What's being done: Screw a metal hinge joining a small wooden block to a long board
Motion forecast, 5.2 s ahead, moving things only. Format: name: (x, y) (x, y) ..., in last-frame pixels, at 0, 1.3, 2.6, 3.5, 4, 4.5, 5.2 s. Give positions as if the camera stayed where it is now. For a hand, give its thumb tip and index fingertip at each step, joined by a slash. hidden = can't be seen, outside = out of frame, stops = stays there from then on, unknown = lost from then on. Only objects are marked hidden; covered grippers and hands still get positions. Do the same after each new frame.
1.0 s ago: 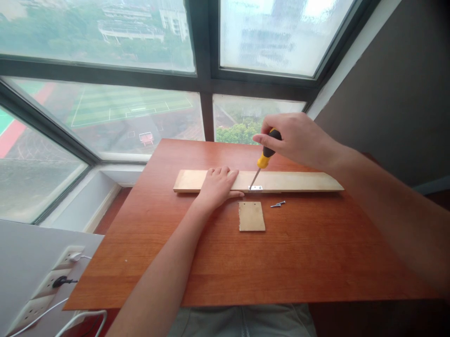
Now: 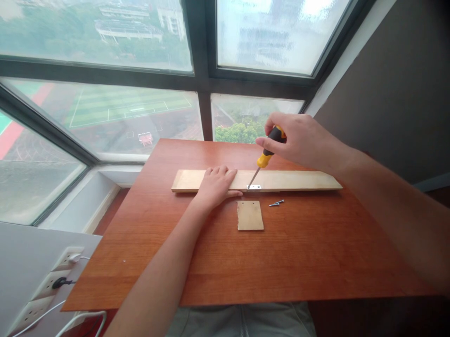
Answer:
right hand: (262, 140)/(270, 139) (265, 138)/(265, 132) (266, 134)/(265, 129) (265, 136)/(259, 131) stops

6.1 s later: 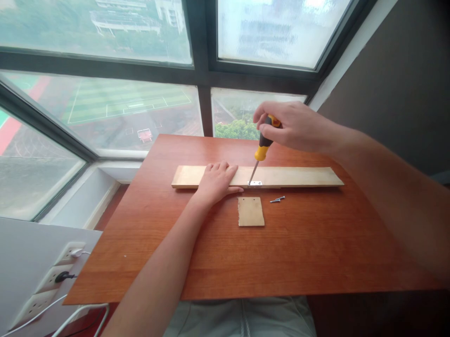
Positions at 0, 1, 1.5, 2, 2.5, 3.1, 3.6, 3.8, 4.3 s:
yellow and black screwdriver: (262, 152) (262, 153) (262, 152) (262, 151) (262, 151) (262, 151) (263, 148) (269, 147) (279, 152)
right hand: (262, 131)/(256, 129) (266, 138)/(254, 128) (267, 134)/(256, 133) (264, 135)/(253, 128) (266, 136)/(255, 129) (268, 137)/(257, 130) (273, 137)/(258, 116) (281, 133)/(268, 117) (290, 139)/(282, 126)

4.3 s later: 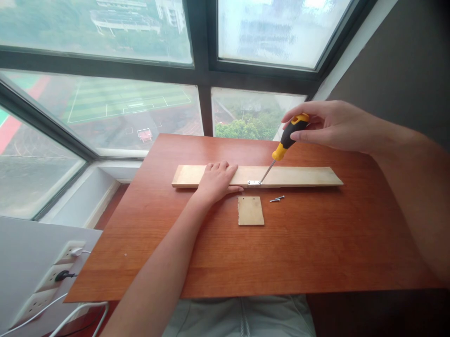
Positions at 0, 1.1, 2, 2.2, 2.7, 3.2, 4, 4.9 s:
right hand: (290, 138)/(282, 125) (280, 134)/(284, 131) (270, 128)/(273, 124) (276, 127)/(274, 124) (275, 134)/(288, 121) (280, 137)/(294, 127) (295, 143)/(285, 139) (295, 144)/(297, 136)

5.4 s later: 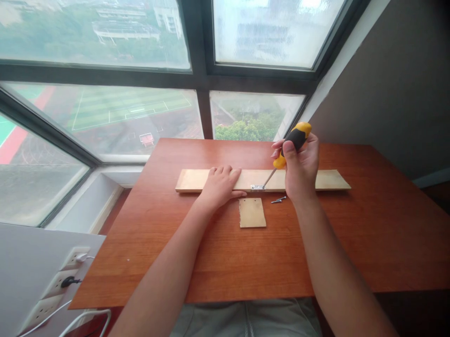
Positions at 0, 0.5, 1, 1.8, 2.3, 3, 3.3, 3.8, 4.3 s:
right hand: (287, 144)/(296, 136) (289, 141)/(294, 135) (284, 138)/(293, 131) (275, 135)/(282, 139) (281, 147)/(278, 140) (281, 138)/(282, 142) (279, 142)/(279, 140) (282, 140)/(282, 141) (285, 144)/(278, 137)

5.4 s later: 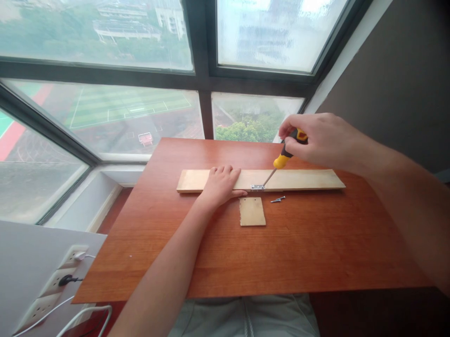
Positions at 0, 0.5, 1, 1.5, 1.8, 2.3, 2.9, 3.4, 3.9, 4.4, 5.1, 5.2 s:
right hand: (287, 140)/(282, 140) (286, 144)/(274, 136) (286, 143)/(275, 134) (282, 137)/(280, 139) (285, 139)/(276, 136) (281, 136)/(278, 137) (283, 133)/(281, 137) (286, 141)/(273, 133) (284, 143)/(275, 137) (278, 139)/(267, 135) (284, 134)/(279, 136) (288, 143)/(275, 135)

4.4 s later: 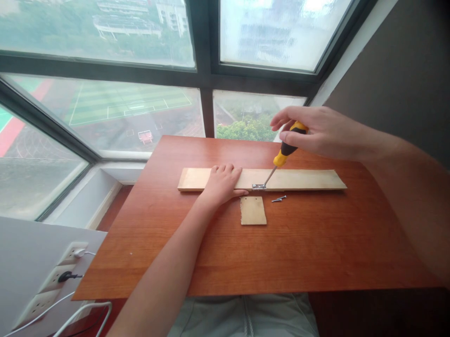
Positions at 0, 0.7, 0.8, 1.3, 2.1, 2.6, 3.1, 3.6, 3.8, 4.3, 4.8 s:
yellow and black screwdriver: (281, 158) (285, 158) (284, 158) (282, 156) (285, 157) (286, 157) (286, 155) (286, 155) (284, 156) (297, 174) (271, 181)
right hand: (281, 137)/(270, 133) (287, 133)/(282, 135) (292, 142)/(278, 134) (291, 140)/(276, 128) (296, 137)/(277, 129) (292, 133)/(284, 127) (288, 132)/(287, 126) (287, 137)/(286, 130) (293, 145)/(283, 130) (290, 165)/(279, 157) (265, 182)/(273, 189)

